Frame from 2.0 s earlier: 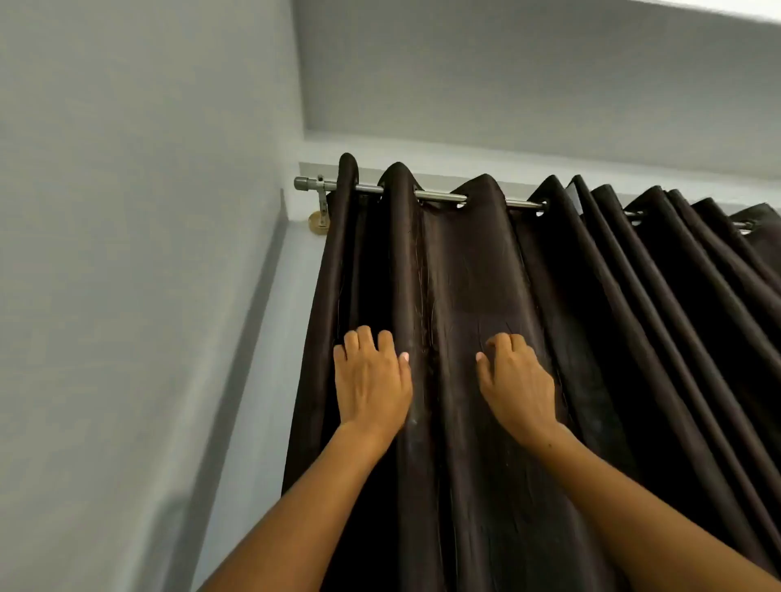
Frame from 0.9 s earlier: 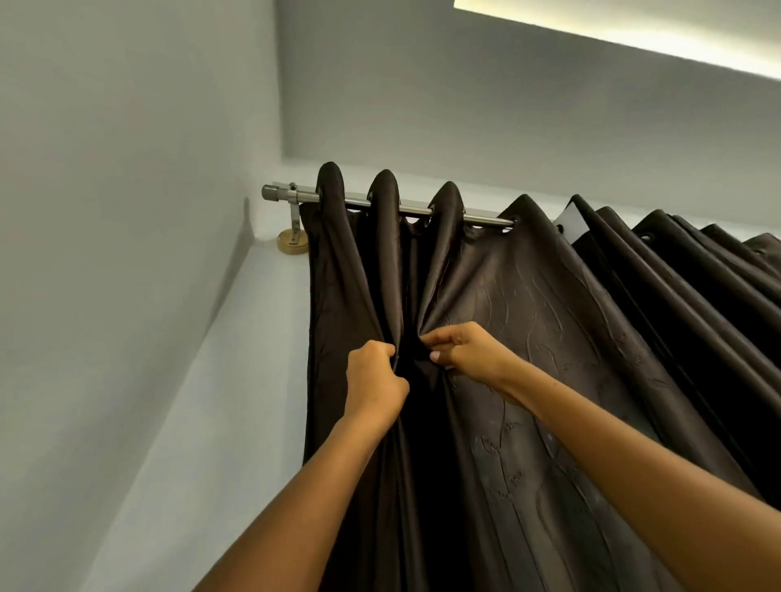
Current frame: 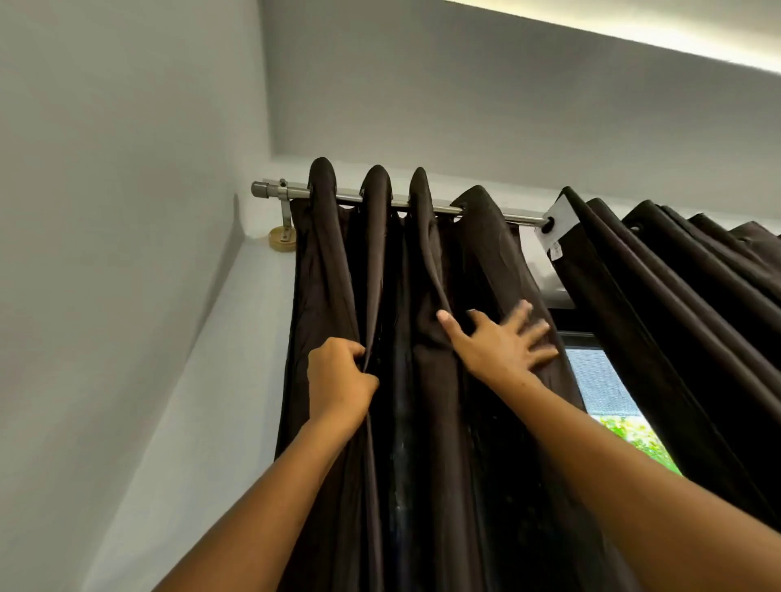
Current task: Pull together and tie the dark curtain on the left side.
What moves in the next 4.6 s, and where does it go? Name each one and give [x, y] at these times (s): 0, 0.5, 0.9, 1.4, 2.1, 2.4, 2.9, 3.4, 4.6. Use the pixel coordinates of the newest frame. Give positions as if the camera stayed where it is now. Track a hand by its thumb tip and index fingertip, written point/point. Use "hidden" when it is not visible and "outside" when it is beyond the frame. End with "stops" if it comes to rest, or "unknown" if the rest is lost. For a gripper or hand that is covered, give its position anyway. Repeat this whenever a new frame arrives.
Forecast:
dark brown eyelet curtain: [421, 378] [386, 379] [385, 375] [475, 377] [457, 383] [459, 501] outside hidden outside
left hand: [373, 377]/[376, 362] [371, 380]/[366, 344] [369, 337]/[322, 285] [472, 328]/[465, 276] [460, 431]/[474, 412] outside/[505, 591] unknown
right hand: [439, 312]/[473, 311] [413, 335]/[406, 310] [408, 337]/[433, 307] [493, 336]/[487, 282] [475, 406]/[472, 350] outside/[497, 502] unknown

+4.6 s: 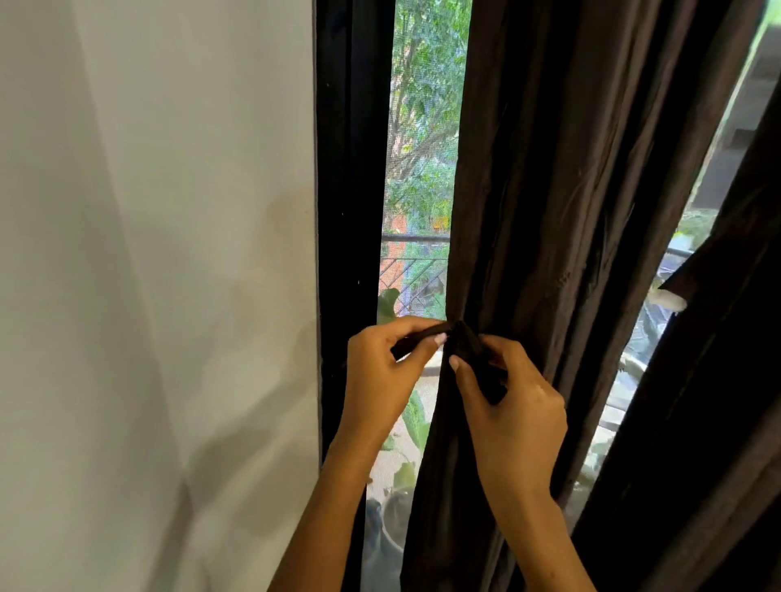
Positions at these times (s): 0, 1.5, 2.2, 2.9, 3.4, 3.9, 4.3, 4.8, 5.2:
dark brown eyelet curtain: [555, 269] [505, 276] [517, 273] [491, 309] [471, 297] [484, 276] [495, 289] [501, 297] [519, 285]
left hand: [438, 333]/[447, 321] [334, 360]/[364, 350] [404, 372]/[377, 342] [336, 327]/[328, 311] [332, 324]/[323, 312] [319, 324]/[311, 312] [357, 345]/[355, 328] [347, 332]/[341, 318] [380, 340]/[381, 322]
right hand: [459, 357]/[476, 335] [407, 387]/[412, 374] [355, 418]/[354, 370] [389, 329]/[427, 286] [379, 330]/[410, 291] [395, 334]/[405, 319] [346, 357]/[349, 338] [422, 343]/[486, 300] [399, 373]/[411, 313]

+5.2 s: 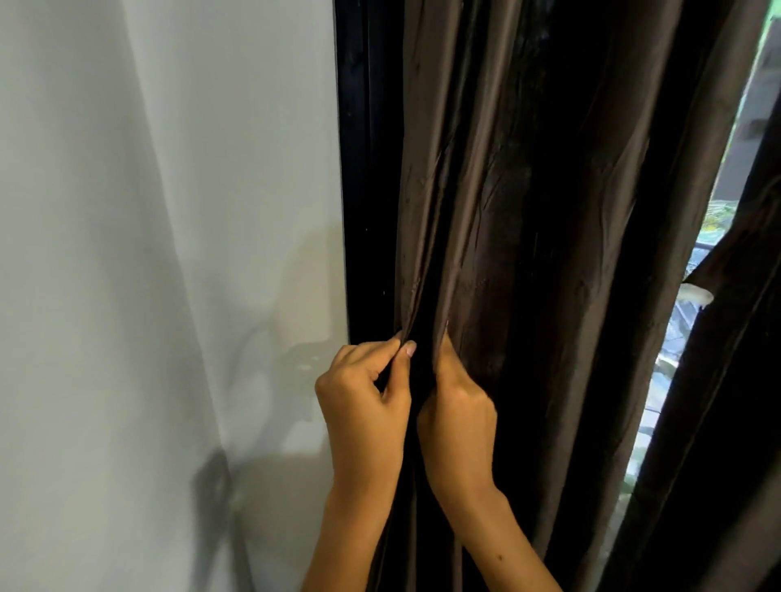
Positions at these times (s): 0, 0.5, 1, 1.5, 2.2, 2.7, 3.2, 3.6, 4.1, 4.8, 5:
dark brown eyelet curtain: [537, 287] [525, 288] [519, 292] [508, 277] [532, 313] [524, 308] [526, 307] [528, 293] [474, 268] [469, 278] [443, 275]
left hand: [410, 344]/[410, 328] [411, 350]/[402, 334] [403, 340]/[389, 326] [425, 348]/[408, 326] [424, 348]/[411, 328] [400, 339]/[381, 319] [404, 344]/[398, 328] [412, 339]/[396, 324] [410, 346]/[401, 331] [405, 346]/[389, 331] [412, 351]/[403, 333]
right hand: [428, 377]/[436, 319] [399, 389]/[424, 317] [467, 344]/[471, 328] [426, 388]/[413, 342] [415, 382]/[421, 326] [478, 325]/[498, 296] [419, 379]/[420, 336] [440, 370]/[440, 333] [444, 368]/[448, 337] [455, 350]/[501, 313] [436, 382]/[441, 331]

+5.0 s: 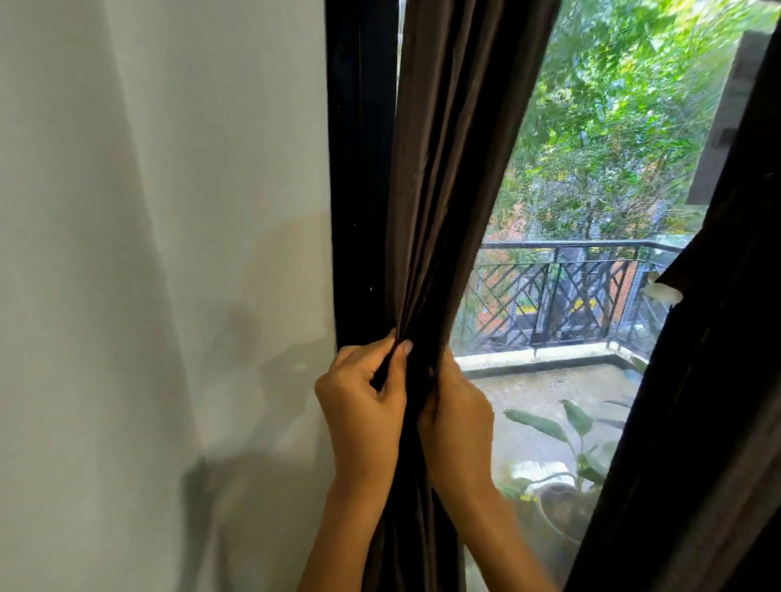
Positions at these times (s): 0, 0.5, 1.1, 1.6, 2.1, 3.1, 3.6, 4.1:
dark brown eyelet curtain: [433, 269] [433, 267] [432, 248] [452, 242] [460, 254] [468, 250] [470, 247] [455, 271]
left hand: [401, 345]/[392, 326] [412, 344]/[399, 322] [409, 342]/[404, 325] [452, 345]/[445, 321] [477, 346]/[470, 351] [469, 355]/[465, 313] [463, 343]/[453, 316] [451, 325]/[463, 328]
right hand: [424, 375]/[430, 325] [396, 382]/[413, 317] [428, 376]/[419, 338] [447, 367]/[436, 339] [467, 396]/[456, 351] [492, 368]/[479, 325] [492, 331]/[491, 325] [444, 412]/[457, 350]

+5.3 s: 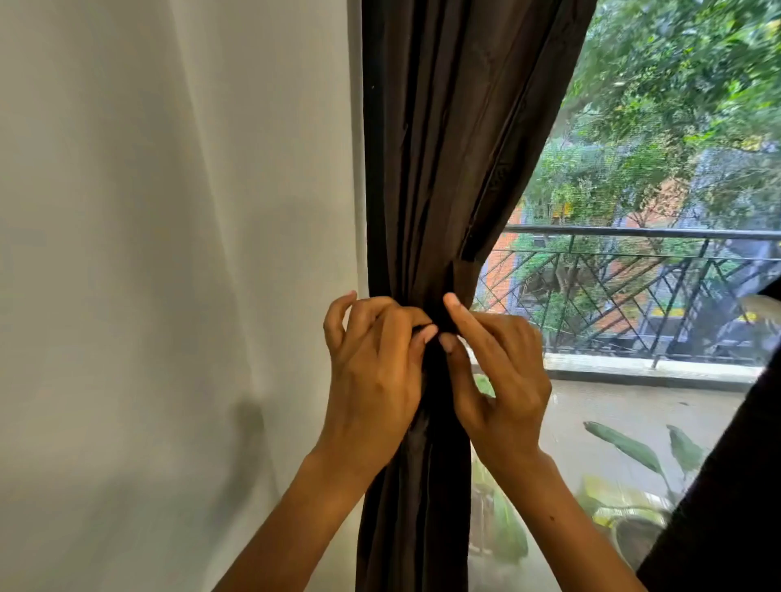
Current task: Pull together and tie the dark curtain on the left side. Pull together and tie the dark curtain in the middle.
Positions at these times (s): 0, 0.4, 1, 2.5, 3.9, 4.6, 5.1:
dark brown eyelet curtain: [433, 269] [422, 267] [438, 249] [469, 242] hidden hidden hidden
dark brown eyelet curtain with white header lining: [732, 500] [732, 500] [732, 500] [732, 500] [732, 500] outside outside
left hand: [425, 321]/[414, 318] [413, 329]/[412, 329] [408, 323]/[413, 323] [427, 318]/[424, 309] unknown
right hand: [450, 334]/[448, 301] [439, 333]/[428, 307] [434, 384]/[427, 348] [480, 333]/[471, 328] unknown

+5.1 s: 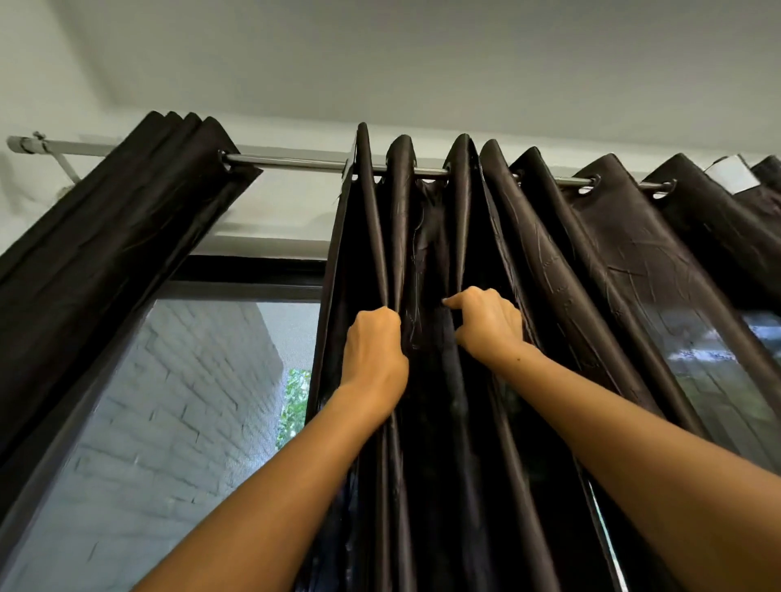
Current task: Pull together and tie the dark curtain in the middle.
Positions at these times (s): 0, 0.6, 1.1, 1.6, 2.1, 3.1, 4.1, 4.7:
dark brown eyelet curtain with white header lining: [421, 366] [381, 359] [394, 355] [362, 356] [388, 431] outside outside outside
left hand: [376, 346]/[387, 349] [360, 314]/[319, 344] [357, 339]/[361, 333] [329, 384]/[333, 383] outside/[353, 558] outside outside outside
right hand: [463, 327]/[443, 292] [363, 308]/[355, 291] [435, 326]/[452, 296] [372, 345]/[355, 319] outside/[352, 519] outside outside outside

